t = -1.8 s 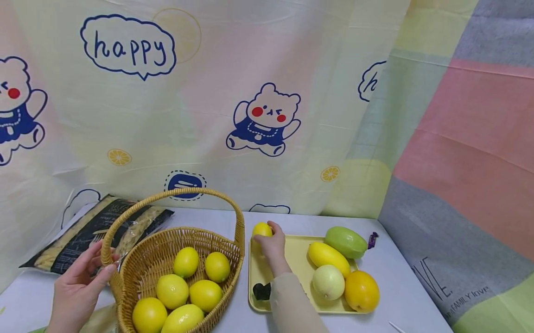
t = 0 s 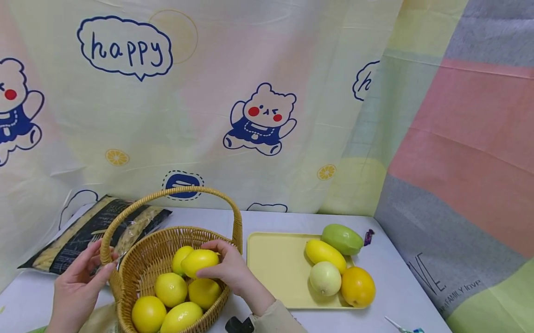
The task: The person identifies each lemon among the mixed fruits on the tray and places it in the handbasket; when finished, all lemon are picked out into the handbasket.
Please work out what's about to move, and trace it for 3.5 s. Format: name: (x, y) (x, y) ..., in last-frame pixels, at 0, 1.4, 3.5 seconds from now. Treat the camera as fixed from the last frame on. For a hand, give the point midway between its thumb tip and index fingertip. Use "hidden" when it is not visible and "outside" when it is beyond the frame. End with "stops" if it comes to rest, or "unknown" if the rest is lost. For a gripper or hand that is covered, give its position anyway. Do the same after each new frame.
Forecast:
yellow lemon: (200, 263) (190, 266) (186, 239)

